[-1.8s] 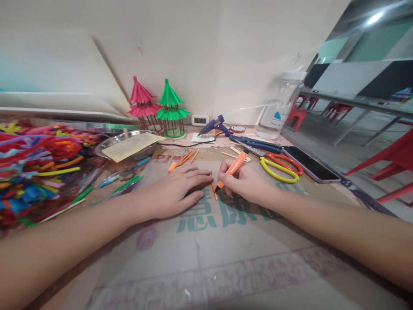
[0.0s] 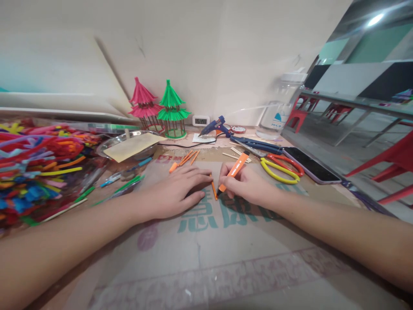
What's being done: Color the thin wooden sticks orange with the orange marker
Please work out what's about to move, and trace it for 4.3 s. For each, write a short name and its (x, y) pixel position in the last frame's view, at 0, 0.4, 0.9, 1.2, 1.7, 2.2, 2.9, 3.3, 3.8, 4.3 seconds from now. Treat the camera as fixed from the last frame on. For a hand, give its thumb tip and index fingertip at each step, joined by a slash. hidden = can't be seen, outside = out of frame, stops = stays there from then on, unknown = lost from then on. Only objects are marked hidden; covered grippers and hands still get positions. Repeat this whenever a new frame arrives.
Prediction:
orange marker: (233, 172) (233, 172) (233, 172) (233, 172) (232, 173) (235, 170) (253, 143) (240, 158) (227, 177) (225, 186)
thin wooden stick: (230, 156) (230, 156) (230, 156) (230, 156) (230, 156) (230, 156) (230, 156) (230, 156) (217, 176) (211, 194)
left hand: (204, 193)/(214, 184) (204, 193)/(214, 185) (204, 192)/(213, 185) (205, 192)/(214, 184) (204, 192)/(212, 186) (203, 191)/(212, 179) (190, 177)/(199, 171) (200, 185)/(201, 177) (194, 179)/(202, 178) (204, 191)/(216, 189)
right hand: (220, 183)/(224, 184) (220, 183)/(223, 184) (219, 183)/(223, 184) (218, 180)/(223, 183) (218, 185)/(222, 186) (218, 177)/(223, 180) (240, 146)/(238, 141) (238, 160)/(231, 154) (226, 186)/(217, 176) (215, 194)/(213, 188)

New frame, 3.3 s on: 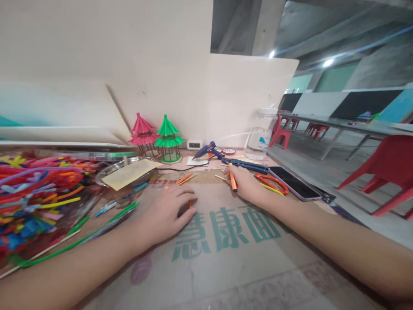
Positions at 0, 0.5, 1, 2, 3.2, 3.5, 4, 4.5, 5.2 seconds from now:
orange marker: (232, 179) (220, 200) (218, 209) (229, 188) (225, 186) (225, 187) (225, 188) (225, 189) (225, 192)
thin wooden stick: (223, 178) (210, 199) (205, 218) (210, 224) stops
left hand: (195, 208)/(196, 201) (190, 203)/(197, 201) (199, 215)/(210, 212) (199, 217)/(208, 212) (202, 228)/(213, 224) stops
right hand: (230, 181)/(224, 176) (220, 209)/(211, 199) (210, 217)/(207, 212) (216, 183)/(208, 192) (212, 191)/(217, 194) (211, 193)/(216, 196) (212, 193)/(217, 196) (212, 196)/(218, 197) (212, 198)/(218, 200)

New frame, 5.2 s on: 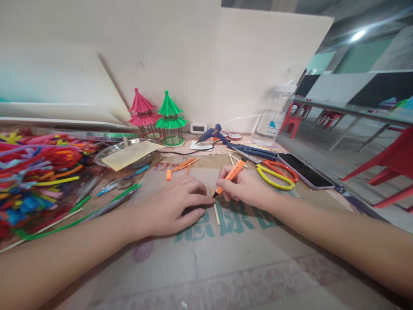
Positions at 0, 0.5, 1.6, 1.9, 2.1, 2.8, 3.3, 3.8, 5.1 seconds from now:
orange marker: (230, 177) (231, 175) (226, 185) (228, 182) (227, 193) (228, 196) (237, 172) (228, 175) (229, 181)
thin wooden stick: (215, 207) (215, 207) (210, 197) (207, 199) (208, 199) (209, 203) stops
left hand: (205, 210)/(215, 208) (205, 210)/(215, 209) (197, 196)/(202, 187) (199, 198)/(210, 182) (201, 197)/(210, 186) (200, 197)/(208, 193) (200, 196)/(210, 189) (199, 197)/(210, 189) (199, 199)/(210, 196)
right hand: (216, 183)/(222, 185) (217, 181)/(222, 183) (214, 190)/(215, 187) (216, 186)/(216, 182) (214, 200)/(212, 195) (212, 199)/(214, 199) (219, 171)/(217, 181) (211, 181)/(216, 184) (211, 190)/(219, 192)

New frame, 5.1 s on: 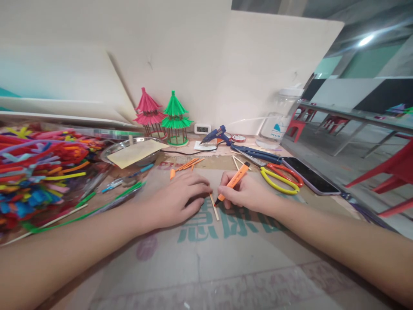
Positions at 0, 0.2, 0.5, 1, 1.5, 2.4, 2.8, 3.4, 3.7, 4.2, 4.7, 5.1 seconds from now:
right hand: (215, 191)/(223, 193) (215, 185)/(222, 189) (215, 191)/(224, 194) (215, 193)/(224, 194) (214, 195)/(223, 195) (216, 199)/(227, 200) (217, 204)/(227, 203) (216, 202)/(225, 202) (216, 191)/(224, 194) (216, 192)/(224, 195) (214, 185)/(222, 189) (214, 182)/(221, 186)

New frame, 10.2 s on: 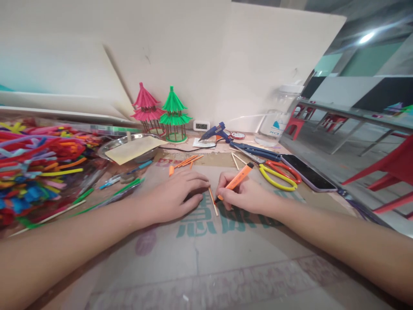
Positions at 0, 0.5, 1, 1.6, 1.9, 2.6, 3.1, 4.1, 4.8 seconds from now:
orange marker: (234, 183) (234, 183) (234, 187) (235, 187) (235, 182) (230, 228) (222, 223) (238, 173) (232, 177)
thin wooden stick: (213, 201) (212, 201) (213, 201) (213, 202) (213, 202) (206, 193) (203, 190) (208, 200) (206, 199)
right hand: (218, 196)/(222, 196) (217, 196)/(222, 198) (217, 202)/(225, 202) (218, 201)/(224, 202) (218, 193)/(222, 195) (211, 227)/(203, 224) (214, 216)/(204, 215) (217, 179)/(217, 182) (215, 184)/(222, 186)

